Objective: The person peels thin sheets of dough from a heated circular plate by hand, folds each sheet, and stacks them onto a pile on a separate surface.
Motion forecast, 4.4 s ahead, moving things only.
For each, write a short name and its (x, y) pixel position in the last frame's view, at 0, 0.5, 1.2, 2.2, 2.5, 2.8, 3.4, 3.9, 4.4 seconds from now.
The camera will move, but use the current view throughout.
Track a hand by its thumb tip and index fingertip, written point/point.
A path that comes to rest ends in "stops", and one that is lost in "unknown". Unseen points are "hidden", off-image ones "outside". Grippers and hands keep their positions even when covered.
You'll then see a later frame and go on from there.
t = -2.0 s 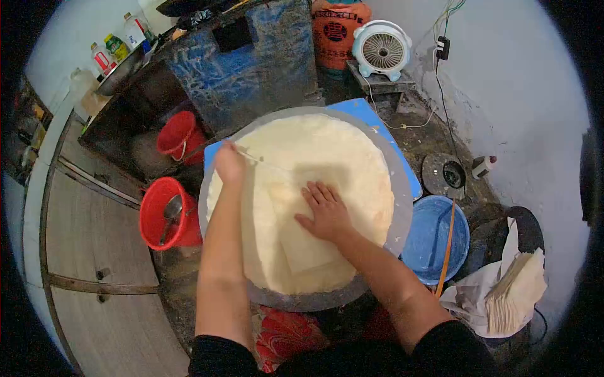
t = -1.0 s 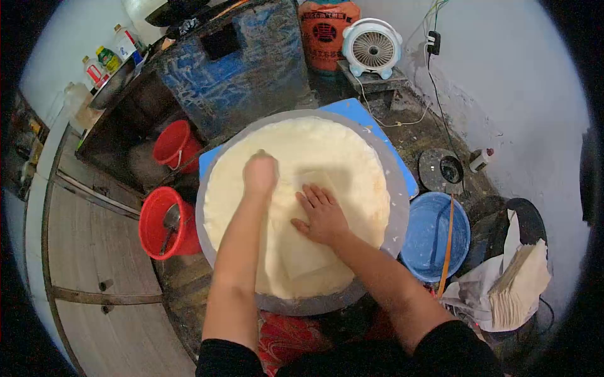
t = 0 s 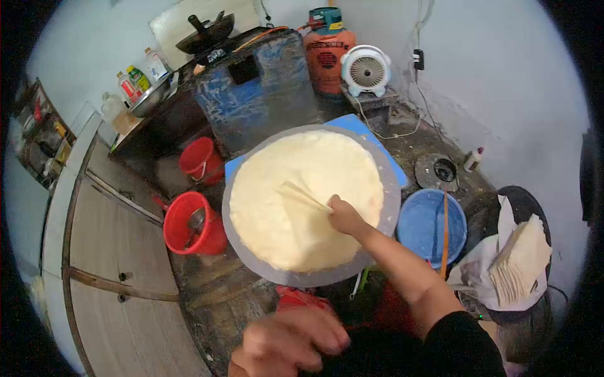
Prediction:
thin dough sheet: (313, 215) (430, 251) (544, 249) (532, 256) (531, 257) (531, 256) (530, 254) stops
thin dough sheet: hidden hidden hidden hidden hidden hidden hidden (313, 204) (294, 209)
left hand: (289, 365)/(313, 362) (359, 249)/(399, 245) (532, 252)/(530, 244) (508, 288)/(520, 275) (507, 289)/(519, 276) (504, 290)/(519, 276) (474, 303)/(487, 287) (253, 258)/(259, 262) (253, 258)/(261, 260)
right hand: (330, 217)/(329, 204) (442, 248)/(433, 227) (541, 274)/(545, 263) (542, 260)/(546, 261) (537, 274)/(539, 268) (539, 263)/(546, 252) (516, 244)/(524, 233) (466, 234)/(467, 223) (305, 266)/(301, 257)

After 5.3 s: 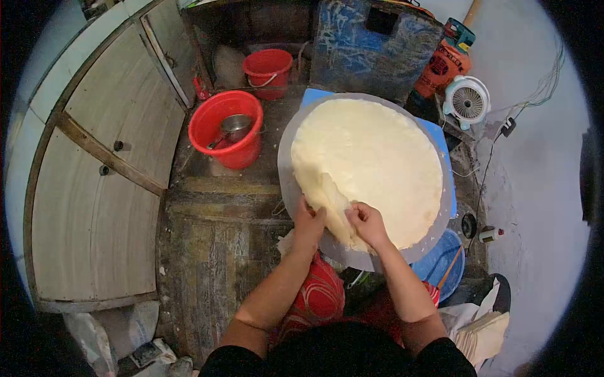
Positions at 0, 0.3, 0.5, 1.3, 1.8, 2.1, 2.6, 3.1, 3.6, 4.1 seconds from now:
thin dough sheet: (359, 179) (361, 176) (364, 176) (430, 154) (530, 136) (456, 174) (446, 175) (383, 232) (370, 210) (370, 210)
left hand: (325, 204)/(321, 198) (342, 232)/(334, 217) (344, 231)/(335, 210) (336, 213)/(320, 187) (428, 253)/(432, 183) (426, 192)/(417, 182) (353, 179)/(373, 170) (307, 236)/(309, 236) (295, 232)/(295, 220) (271, 230)/(270, 225)
right hand: (348, 211)/(349, 210) (378, 185)/(378, 189) (359, 191)/(365, 191) (489, 140)/(484, 142) unknown

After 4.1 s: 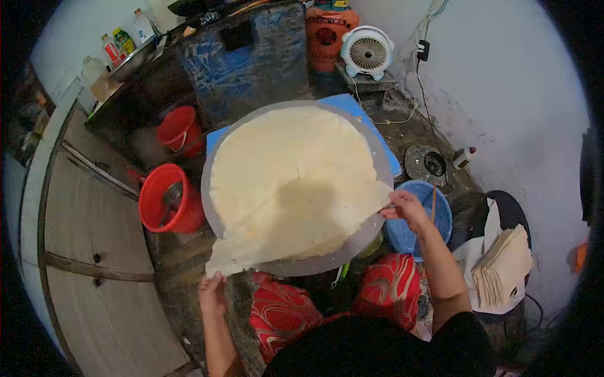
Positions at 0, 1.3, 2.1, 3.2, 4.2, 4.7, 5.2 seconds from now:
thin dough sheet: (297, 217) (302, 214) (301, 215) (285, 218) (306, 208) (311, 208) (360, 211)
left hand: (220, 275)/(218, 271) (227, 262)/(223, 251) (367, 242)/(355, 216) (313, 261)/(300, 233) (336, 221)/(329, 219) (320, 235)/(307, 211) (285, 219)/(276, 209)
right hand: (392, 196)/(390, 198) (400, 207)/(401, 208) (389, 198)/(389, 197) (320, 217)/(327, 193) (330, 204)/(332, 198) (333, 212)/(351, 191) (390, 207)/(378, 192)

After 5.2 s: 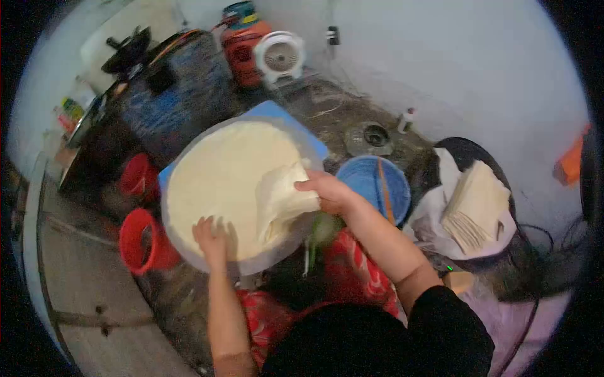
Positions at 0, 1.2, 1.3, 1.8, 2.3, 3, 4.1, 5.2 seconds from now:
thin dough sheet: (286, 200) (481, 201) stops
thin dough sheet: hidden hidden hidden (216, 199) (211, 202) (211, 200) (298, 72) (241, 246)
left hand: (223, 225)/(215, 219) (217, 238)/(214, 229) (212, 245)/(209, 234) (189, 262)/(201, 257) (192, 256)/(201, 253) (224, 254)/(208, 241) (258, 228)/(222, 192) (217, 302)/(225, 288)
right hand: (297, 185)/(288, 176) (492, 229)/(496, 226) (502, 221)/(513, 214) (304, 225)/(299, 217) (221, 257)/(217, 242) (222, 213)/(226, 208) outside (331, 219)/(327, 220)

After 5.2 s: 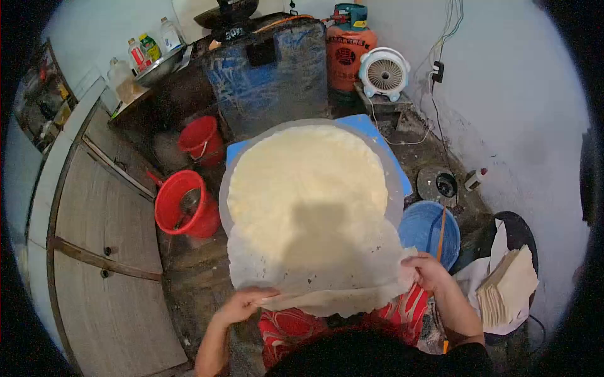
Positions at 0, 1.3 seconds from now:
thin dough sheet: (321, 264) (306, 217)
left hand: (263, 305)/(278, 295) (221, 253)/(223, 251)
right hand: (407, 261)/(400, 260) (394, 184)/(391, 187)

